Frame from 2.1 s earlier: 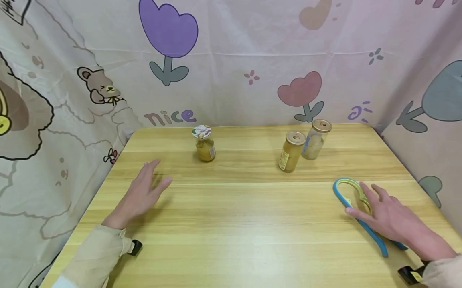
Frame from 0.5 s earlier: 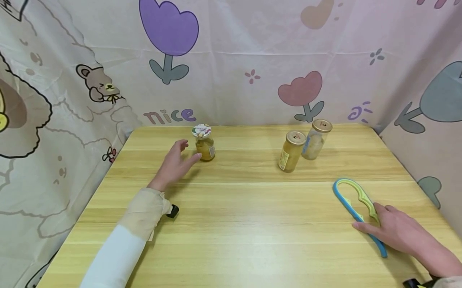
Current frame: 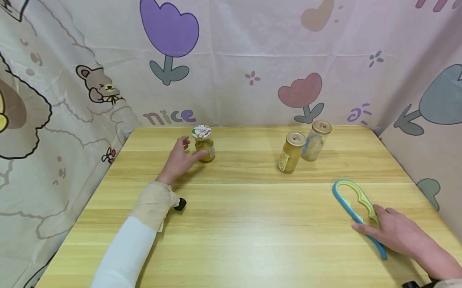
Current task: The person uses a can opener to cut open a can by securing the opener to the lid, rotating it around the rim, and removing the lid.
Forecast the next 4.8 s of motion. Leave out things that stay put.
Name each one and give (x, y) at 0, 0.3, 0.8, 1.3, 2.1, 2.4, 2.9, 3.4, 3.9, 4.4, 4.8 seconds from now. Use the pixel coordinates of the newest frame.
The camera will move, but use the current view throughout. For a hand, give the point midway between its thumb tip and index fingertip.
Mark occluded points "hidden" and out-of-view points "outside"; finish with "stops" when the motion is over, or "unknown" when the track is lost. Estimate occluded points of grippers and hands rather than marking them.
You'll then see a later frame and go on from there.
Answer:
blue and yellow jar opener: (361, 212) (361, 212) (360, 212) (359, 212) (363, 207) (360, 205) (348, 206) (339, 201) (304, 188) (271, 171) (251, 166)
short glass jar with yellow contents: (205, 148) (205, 148) (205, 148) (205, 148) (205, 150) (203, 153) (201, 158) (199, 164) (198, 167) (198, 171) (200, 176)
white patterned jar lid: (201, 131) (201, 131) (202, 132) (201, 131) (200, 134) (199, 137) (197, 142) (194, 148) (193, 151) (193, 155) (195, 160)
left hand: (190, 143) (194, 142) (200, 139) (204, 136) (203, 139) (202, 142) (200, 149) (198, 154) (200, 160) (200, 164) (203, 170)
right hand: (365, 217) (367, 220) (367, 222) (366, 234) (373, 219) (370, 217) (356, 218) (346, 211) (308, 199) (275, 183) (254, 179)

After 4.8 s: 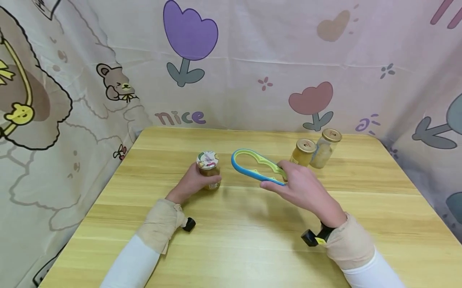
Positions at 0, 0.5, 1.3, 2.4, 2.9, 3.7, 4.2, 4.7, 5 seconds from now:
blue and yellow jar opener: (263, 169) (242, 166) (227, 167) stops
right hand: (266, 181) (244, 179) (230, 179) (229, 179) (228, 176) (229, 177) stops

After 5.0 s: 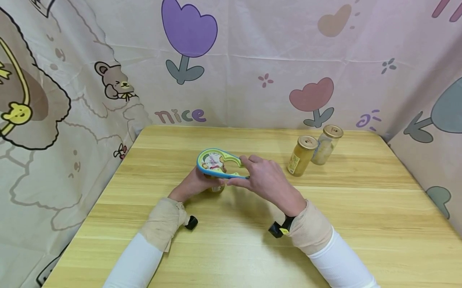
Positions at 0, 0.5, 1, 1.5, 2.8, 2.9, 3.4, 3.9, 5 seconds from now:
blue and yellow jar opener: (229, 166) (230, 168) (230, 171) (230, 172) (230, 174) stops
short glass jar with yellow contents: (215, 182) (215, 185) (216, 188) (215, 190) (216, 193) stops
white patterned jar lid: (212, 162) (212, 165) (211, 169) (211, 170) (211, 173) stops
left hand: (218, 174) (218, 180) (217, 182) (217, 186) (216, 191) (217, 192) (218, 196) stops

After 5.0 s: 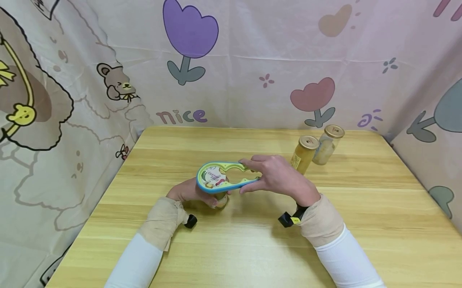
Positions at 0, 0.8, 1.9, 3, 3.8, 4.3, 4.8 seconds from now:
blue and yellow jar opener: (233, 176) (237, 164) (242, 176) (235, 227) stops
short glass jar with yellow contents: (219, 196) (217, 188) (216, 186) (217, 181) stops
white patterned jar lid: (213, 177) (218, 158) (224, 164) (211, 223) stops
left hand: (220, 197) (220, 196) (221, 188) stops
right hand: (235, 180) (240, 170) (246, 183) (243, 231) (239, 232) (240, 232) (239, 239)

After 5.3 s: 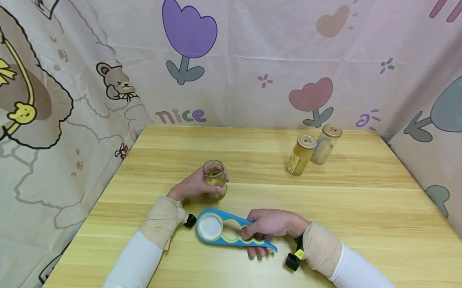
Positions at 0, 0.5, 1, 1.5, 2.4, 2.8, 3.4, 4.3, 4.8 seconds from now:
blue and yellow jar opener: (232, 230) (231, 231) (232, 229) (232, 229) (233, 229) (239, 220) (247, 202) (256, 190) (262, 204)
right hand: (240, 248) (240, 248) (242, 247) (240, 241) (242, 242) (246, 231) (250, 203) (254, 197) (258, 209)

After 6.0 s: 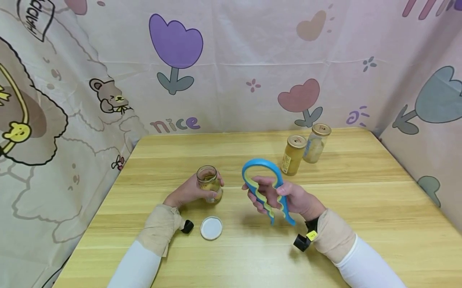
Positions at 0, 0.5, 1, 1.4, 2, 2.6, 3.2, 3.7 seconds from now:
blue and yellow jar opener: (267, 188) (276, 181) (287, 179) (299, 172) (315, 168) (335, 161) (338, 158) (342, 157)
left hand: (214, 190) (212, 185) (200, 152) (223, 165) (268, 175) (283, 157) (298, 147) (300, 149)
right hand: (254, 191) (264, 172) (278, 167) (294, 146) (314, 138) (337, 133) stops

